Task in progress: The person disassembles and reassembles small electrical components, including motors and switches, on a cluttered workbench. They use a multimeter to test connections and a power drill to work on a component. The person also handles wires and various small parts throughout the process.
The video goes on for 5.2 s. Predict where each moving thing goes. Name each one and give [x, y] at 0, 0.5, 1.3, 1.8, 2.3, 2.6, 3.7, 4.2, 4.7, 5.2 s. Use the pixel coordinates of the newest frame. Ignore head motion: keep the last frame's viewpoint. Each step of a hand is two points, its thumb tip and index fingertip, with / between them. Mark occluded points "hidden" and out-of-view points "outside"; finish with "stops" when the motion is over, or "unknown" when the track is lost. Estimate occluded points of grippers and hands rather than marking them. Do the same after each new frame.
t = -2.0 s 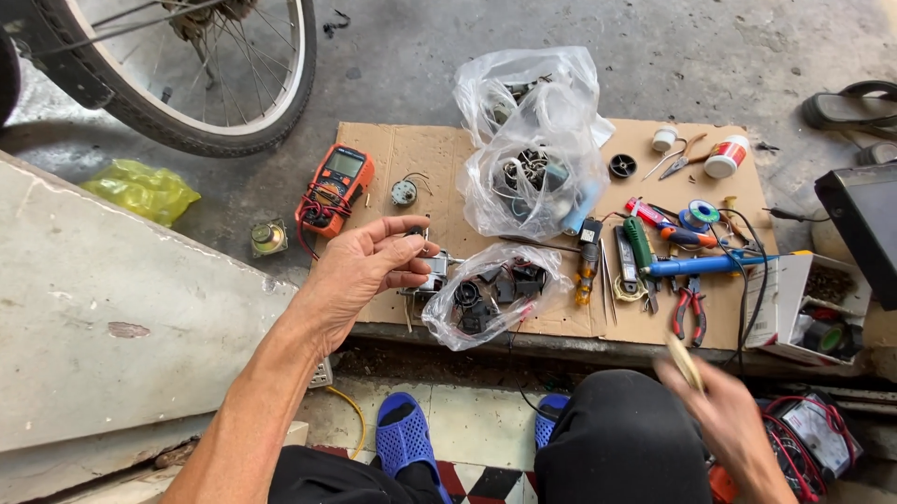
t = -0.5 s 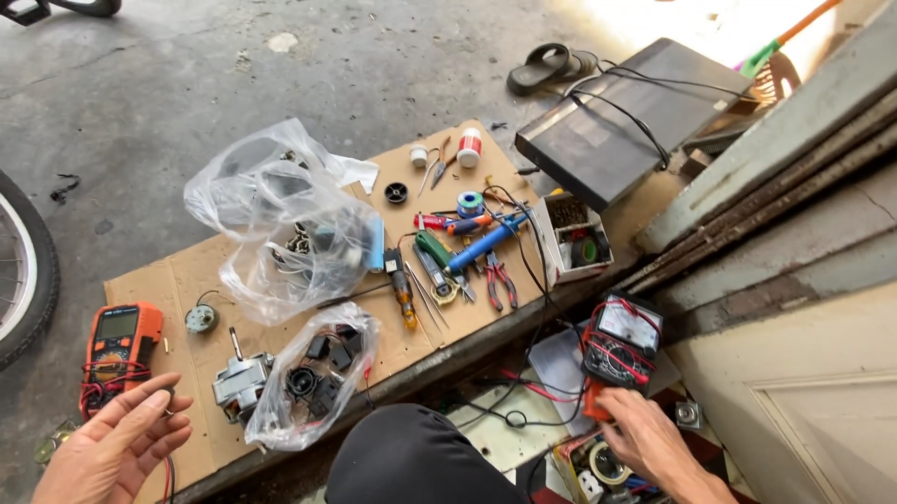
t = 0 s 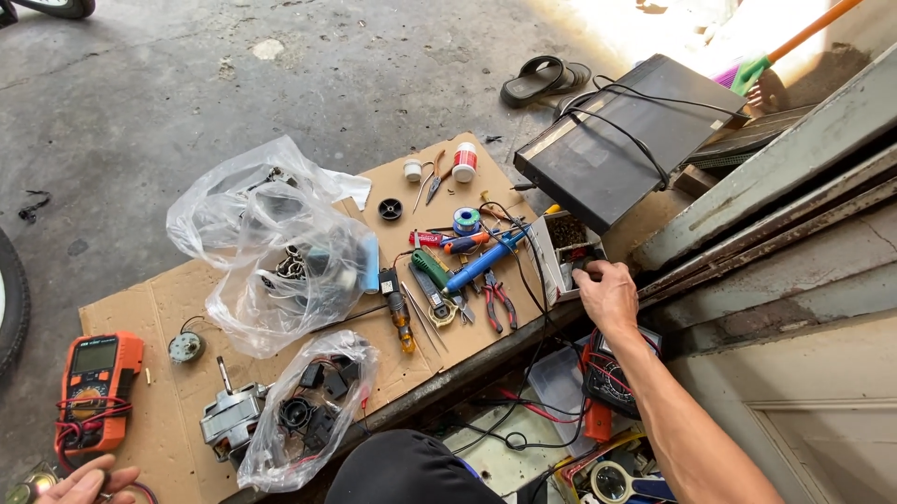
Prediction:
small black plastic crank with metal pin: [102, 480] [110, 482] [124, 486] outside [102, 500] outside hidden outside outside outside
small yellowish tape roll: [442, 314] [442, 314] [442, 314] [442, 314] [452, 339] [458, 329] hidden [448, 240] [273, 453] [273, 453]
long metal tweezers: [422, 319] [422, 319] [422, 319] [422, 319] [429, 344] [442, 363] stops
left hand: [99, 470]/[115, 459] [89, 419]/[103, 409] [108, 483]/[126, 467] outside/[104, 491] [88, 500]/[107, 476] outside/[98, 489] unknown
right hand: [576, 269]/[584, 268] [600, 276]/[610, 272] [390, 425]/[377, 410] [433, 339]/[448, 319] [451, 342]/[455, 350] [457, 333]/[460, 333] [522, 203]/[529, 203] [465, 240]/[458, 234] [331, 411]/[339, 374] [373, 434]/[382, 423]

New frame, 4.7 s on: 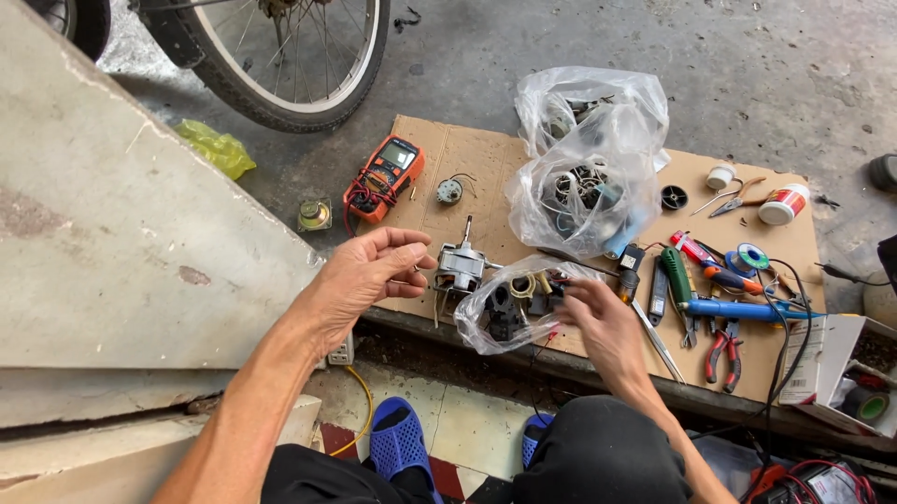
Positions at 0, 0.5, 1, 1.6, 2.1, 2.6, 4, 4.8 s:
small black plastic crank with metal pin: [418, 259] [399, 256] [424, 265] [485, 263] [495, 261] [499, 266] [544, 236] [550, 245]
lead with red and black alligator clips: hidden [550, 344] [656, 325] [482, 408] stops
left hand: [424, 245]/[430, 239] [403, 241]/[413, 236] [426, 254]/[435, 248] [482, 270]/[491, 245] [491, 278]/[493, 245] [494, 278]/[502, 253] [454, 235]/[455, 215] [466, 285]/[417, 253]
right hand: [560, 301]/[572, 281] [535, 345]/[545, 343] [645, 357]/[644, 356] [661, 384]/[650, 360] [549, 270]/[529, 255] [516, 272]/[507, 260] [557, 247]/[553, 221] [567, 242]/[559, 241]

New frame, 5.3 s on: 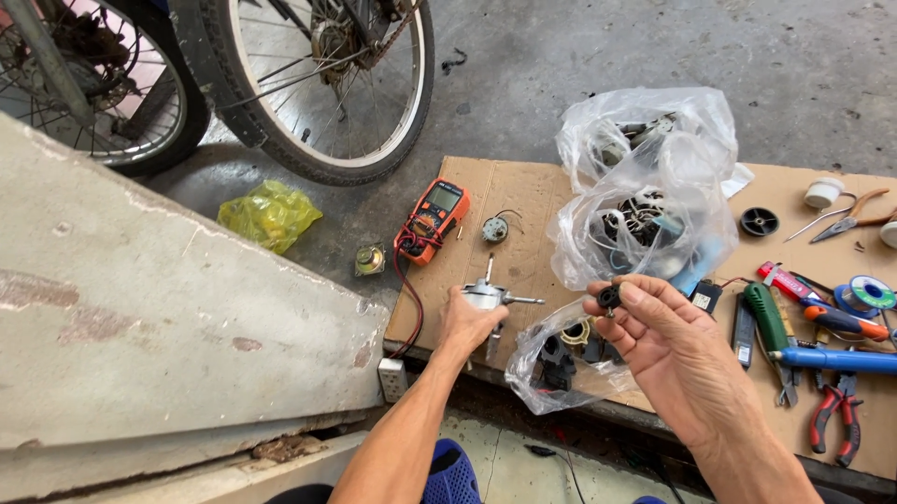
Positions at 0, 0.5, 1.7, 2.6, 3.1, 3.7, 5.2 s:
small black plastic crank with metal pin: [610, 297] [639, 334] [650, 369] [643, 368] stops
round grey synchronous motor: [495, 230] [495, 230] [631, 332] [616, 333] stops
left hand: [503, 313]/[463, 291] [513, 262]/[477, 220] [613, 354]/[612, 336] [600, 343]/[598, 338] [600, 347]/[599, 341] [601, 346]/[601, 343] [594, 341]/[592, 342]
right hand: [628, 291]/[624, 288] [653, 316]/[638, 312] [650, 317]/[607, 314] [633, 317]/[613, 327] [629, 319]/[609, 326] [629, 324]/[622, 340] [618, 321]/[619, 337]

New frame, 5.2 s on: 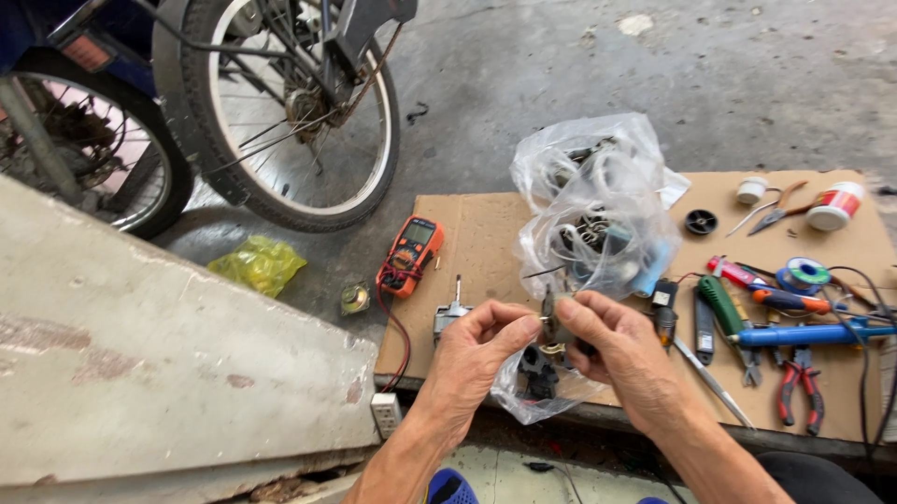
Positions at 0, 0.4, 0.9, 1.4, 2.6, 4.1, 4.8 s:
small black plastic crank with metal pin: [586, 347] [584, 344] [649, 289] [715, 233] [707, 238] [746, 264] [739, 258]
round grey synchronous motor: [552, 319] [557, 310] [598, 283] [720, 191] [719, 201] [768, 224] [756, 221]
clear bag of white-wired parts: [596, 242] [596, 242] [596, 242] [583, 236] [419, 136] [430, 156] [430, 156]
clear bag of small grey motors: [589, 158] [589, 158] [589, 158] [589, 158] [589, 158] [569, 160] [572, 152]
left hand: [536, 323]/[537, 325] [535, 320]/[534, 319] [528, 291]/[537, 287] [544, 241]/[539, 261] [395, 46]/[392, 49] [541, 184]/[542, 185] [542, 150]/[518, 149]
right hand: [558, 306]/[563, 321] [554, 301]/[559, 317] [608, 253]/[587, 275] [770, 163]/[704, 195] [761, 177]/[699, 200] [818, 206]/[718, 215] [805, 209]/[729, 224]

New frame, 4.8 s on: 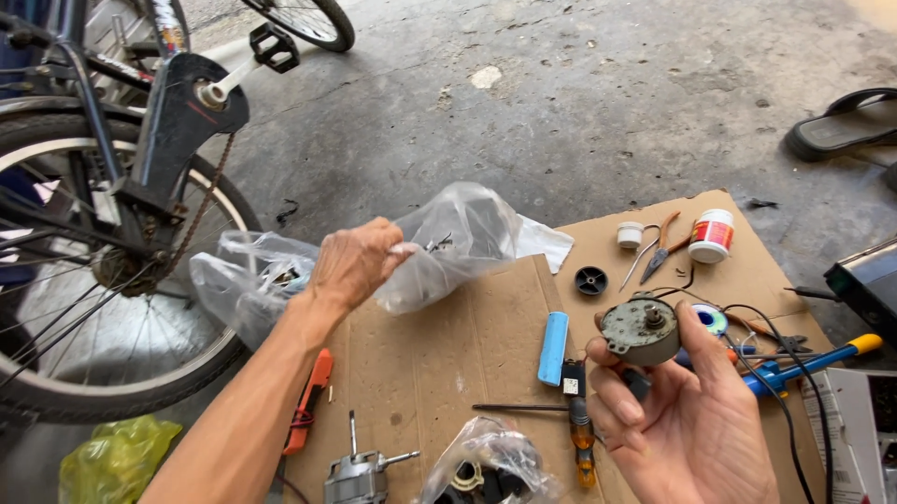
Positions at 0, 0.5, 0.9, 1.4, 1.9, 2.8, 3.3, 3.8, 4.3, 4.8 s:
small black plastic crank with metal pin: [635, 381] [580, 414] [474, 473] [467, 454] [483, 424] [487, 392] [495, 420] [505, 386] [496, 388] [504, 386]
round grey synchronous motor: [641, 330] [577, 361] [455, 425] [451, 409] [470, 379] [475, 361] [477, 381] [488, 356] [481, 355] [487, 352]
clear bag of small grey motors: [446, 248] [429, 410] [419, 395] [404, 414] [422, 406] [434, 400] [441, 398] [445, 389] stops
left hand: [415, 252]/[389, 256] [451, 469]/[435, 457] [414, 415]/[416, 376] [455, 460]/[398, 369] [431, 320]/[448, 318] [425, 416]/[422, 408] [440, 404]/[438, 385] [438, 408]/[454, 386] [447, 383]/[438, 396] [445, 376]/[446, 380]
right hand: [686, 307]/[613, 341] [609, 334]/[562, 369] [459, 385]/[453, 425] [453, 375]/[434, 418] [478, 342]/[447, 388] [480, 333]/[462, 364] [483, 348]/[448, 369] [488, 326]/[465, 359] [486, 323]/[466, 359] [496, 321]/[471, 348]

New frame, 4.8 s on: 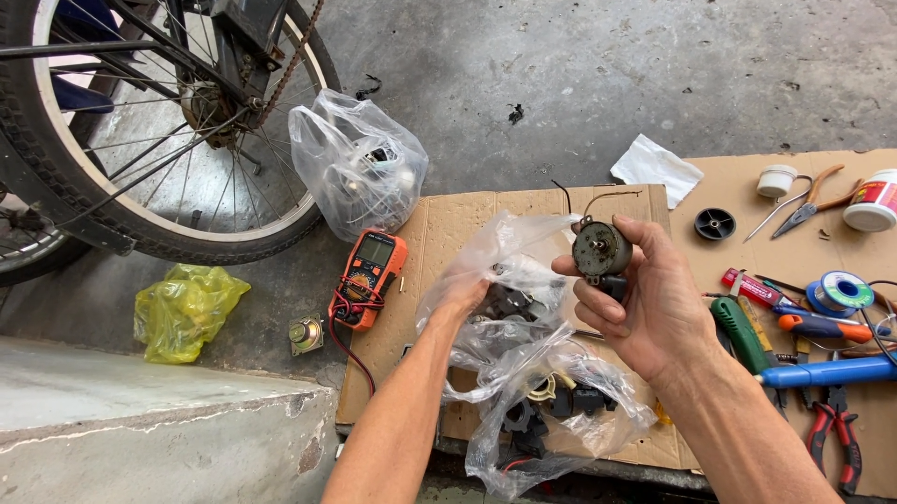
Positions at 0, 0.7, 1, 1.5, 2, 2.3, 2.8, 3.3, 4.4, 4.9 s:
small black plastic crank with metal pin: [611, 287] [613, 287] [618, 286] [620, 279] [617, 285] [620, 286] [645, 290] [684, 328] hidden hidden
round grey synchronous motor: [600, 249] [601, 249] [604, 249] [609, 242] [607, 250] [614, 250] [649, 257] [702, 302] [692, 383] [739, 462]
round silver synchronous motor: hidden hidden hidden hidden [477, 286] [477, 287] [508, 346] [501, 338] [447, 494] outside
left hand: [493, 285]/[492, 290] [495, 286]/[498, 286] [498, 287]/[497, 285] [485, 262]/[485, 259] [459, 266]/[473, 277] [463, 287]/[458, 278] [494, 328]/[497, 301] [486, 291]/[486, 274] [350, 430]/[348, 407] [416, 465]/[422, 443]
right hand: [620, 217]/[581, 242] [621, 217]/[578, 235] [626, 216]/[581, 234] [628, 210]/[583, 224] [623, 216]/[582, 229] [628, 216]/[587, 229] [660, 217]/[611, 229] [711, 248]/[636, 252] [691, 348]/[682, 350] outside/[570, 460]

